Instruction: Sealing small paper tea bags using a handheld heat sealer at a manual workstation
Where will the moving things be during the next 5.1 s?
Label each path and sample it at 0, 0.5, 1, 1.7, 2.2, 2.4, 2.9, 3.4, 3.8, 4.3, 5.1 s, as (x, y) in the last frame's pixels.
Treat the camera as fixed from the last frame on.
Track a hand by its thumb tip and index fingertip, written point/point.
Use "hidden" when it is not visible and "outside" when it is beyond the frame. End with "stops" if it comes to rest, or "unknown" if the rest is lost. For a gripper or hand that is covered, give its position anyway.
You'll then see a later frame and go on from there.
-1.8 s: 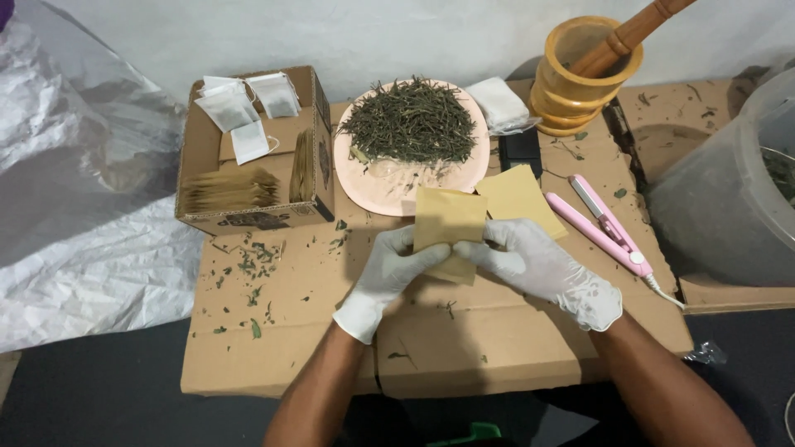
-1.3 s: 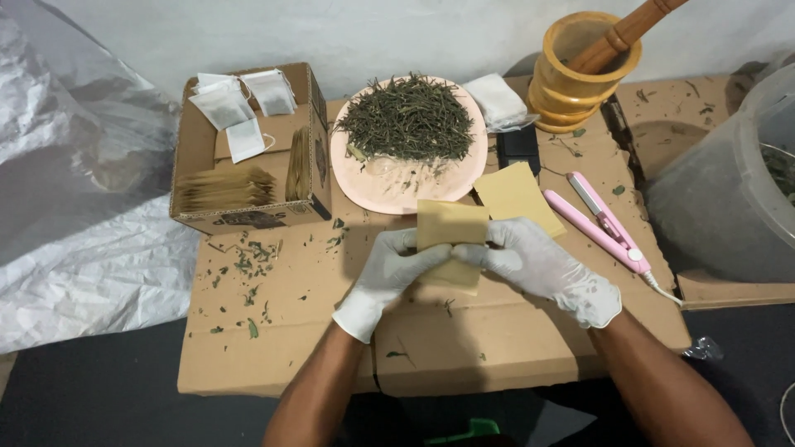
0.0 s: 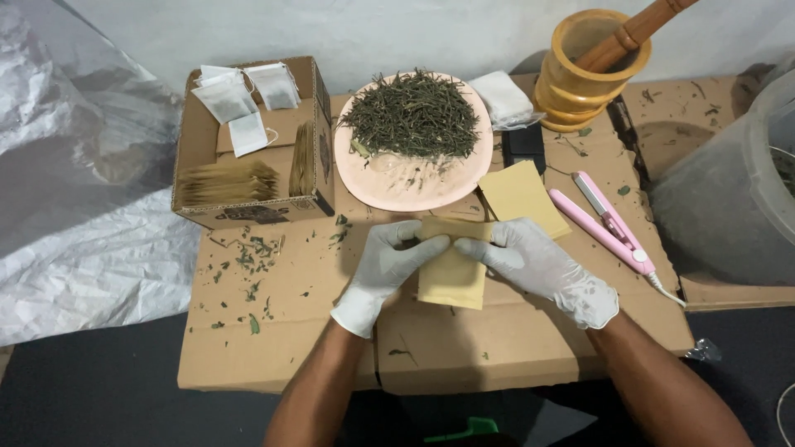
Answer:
brown paper tea sachet: (453, 262) (455, 269) (458, 274) (454, 270) (450, 251) (453, 242) (426, 221) (425, 215) (436, 225) (451, 242) (459, 246)
pink handheld heat sealer: (605, 226) (605, 226) (605, 226) (605, 226) (605, 226) (605, 226) (605, 225) (605, 221) (612, 223) (513, 237) (489, 226)
left hand: (458, 240)/(454, 242) (457, 241)/(451, 242) (447, 229)/(446, 222) (435, 226)/(433, 214) (439, 226)/(447, 216) (451, 243)/(456, 243) (417, 218)/(426, 235) (414, 215)/(398, 244) (423, 223)/(400, 248) (437, 236)/(446, 233) (440, 234)/(446, 235)
right hand: (457, 255)/(490, 279) (457, 251)/(467, 271) (465, 248)/(457, 250) (456, 234)/(442, 216) (469, 220)/(461, 197) (472, 219)/(470, 188) (614, 228)/(560, 199) (590, 232)/(614, 224) (615, 244)/(623, 204) (517, 259)/(513, 213) (486, 240)/(481, 207)

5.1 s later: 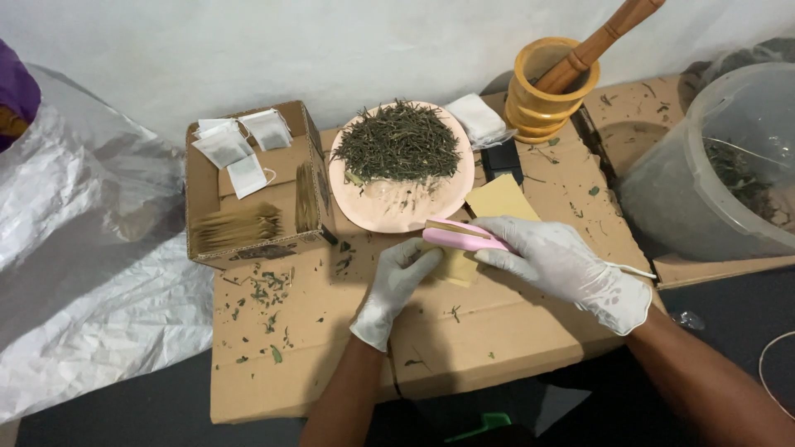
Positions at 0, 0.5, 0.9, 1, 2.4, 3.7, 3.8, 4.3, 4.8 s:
pink handheld heat sealer: (479, 241) (478, 234) (474, 234) (473, 236) (464, 245) stops
left hand: (437, 250)/(442, 249) (437, 246)/(442, 245) (437, 250)/(439, 227) (441, 254)/(436, 218) (436, 253)/(427, 225) (446, 254)/(447, 254) (446, 254)/(447, 253) (441, 257)/(443, 258) (441, 261)/(443, 265)
right hand: (478, 253)/(470, 223) (478, 247)/(470, 221) (474, 247)/(465, 220) (471, 249)/(463, 224) (462, 256)/(456, 235) (459, 257)/(452, 233) (457, 257)/(451, 234) (464, 261)/(455, 230) (466, 259)/(457, 235)

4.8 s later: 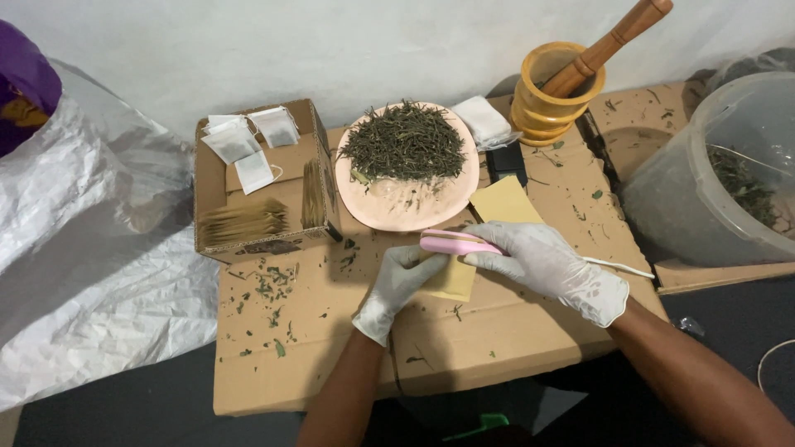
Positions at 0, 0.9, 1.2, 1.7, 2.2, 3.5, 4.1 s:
brown paper tea sachet: (451, 269) (447, 271) (447, 271) (447, 273) (447, 272) (442, 258) (437, 255)
pink handheld heat sealer: (473, 246) (471, 250) (471, 251) (470, 251) (470, 250) (463, 237) (463, 233)
left hand: (445, 260)/(447, 264) (452, 257)/(447, 238) (452, 256)/(448, 239) (451, 256)/(451, 238) (449, 254)/(448, 234) (438, 250)/(437, 236) (432, 243)/(434, 231)
right hand: (469, 259)/(461, 234) (466, 261)/(459, 242) (464, 262)/(459, 243) (462, 261)/(463, 246) (461, 261)/(458, 244) (454, 248)/(451, 226) (453, 243)/(448, 219)

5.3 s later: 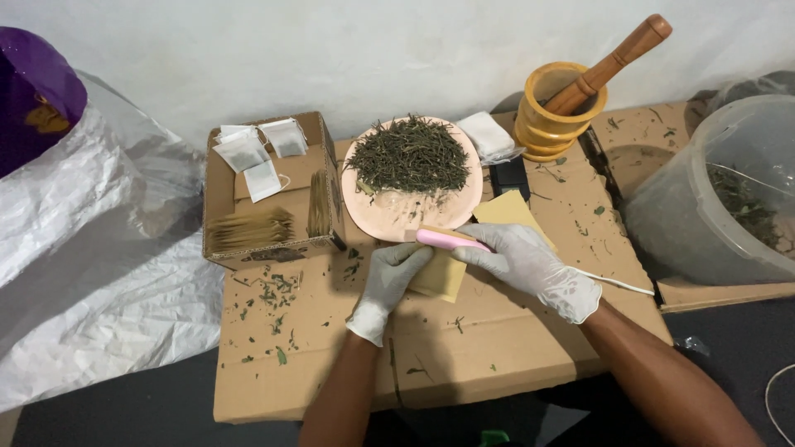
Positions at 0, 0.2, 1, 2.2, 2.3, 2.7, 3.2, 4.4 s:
left hand: (433, 255)/(435, 244) (434, 255)/(436, 243) (434, 254)/(438, 250) (436, 251)/(440, 253) (436, 250)/(440, 253) (434, 249)/(438, 250) (436, 254)/(433, 228) (434, 252)/(431, 228)

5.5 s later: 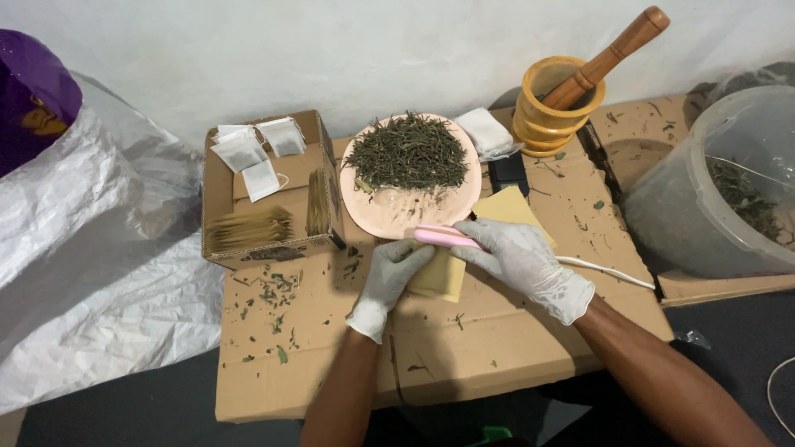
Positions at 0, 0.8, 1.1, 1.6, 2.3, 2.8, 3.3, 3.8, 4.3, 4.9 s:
right hand: (454, 249)/(452, 227) (453, 249)/(452, 228) (451, 250)/(453, 229) (452, 250)/(453, 228) (451, 248)/(452, 227) (449, 249)/(451, 224) (449, 251)/(446, 227) (451, 251)/(446, 230) (451, 252)/(447, 236) (448, 258)/(453, 259)

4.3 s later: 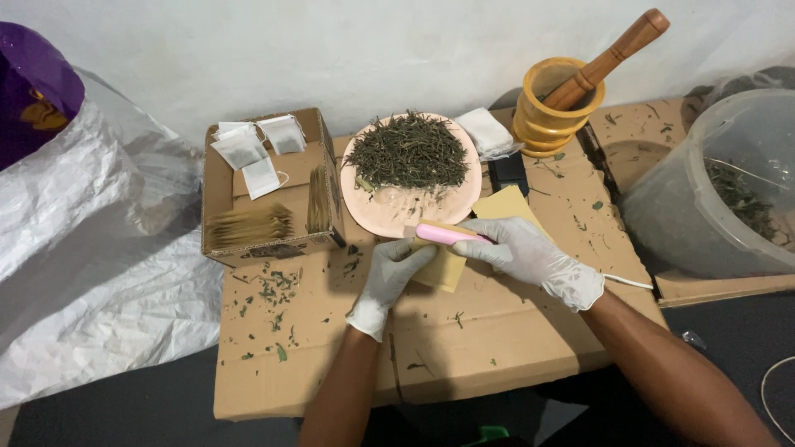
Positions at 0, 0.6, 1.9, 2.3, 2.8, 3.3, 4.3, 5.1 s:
pink handheld heat sealer: (465, 238) (465, 238) (464, 236) (465, 236) (466, 236) (470, 239) (582, 198) (575, 220)
right hand: (452, 250)/(447, 234) (449, 256)/(453, 257) (452, 248)/(449, 224) (453, 248)/(452, 223) (452, 248)/(450, 224) (454, 253)/(453, 222) (565, 206)/(581, 185) (557, 230)/(580, 207)

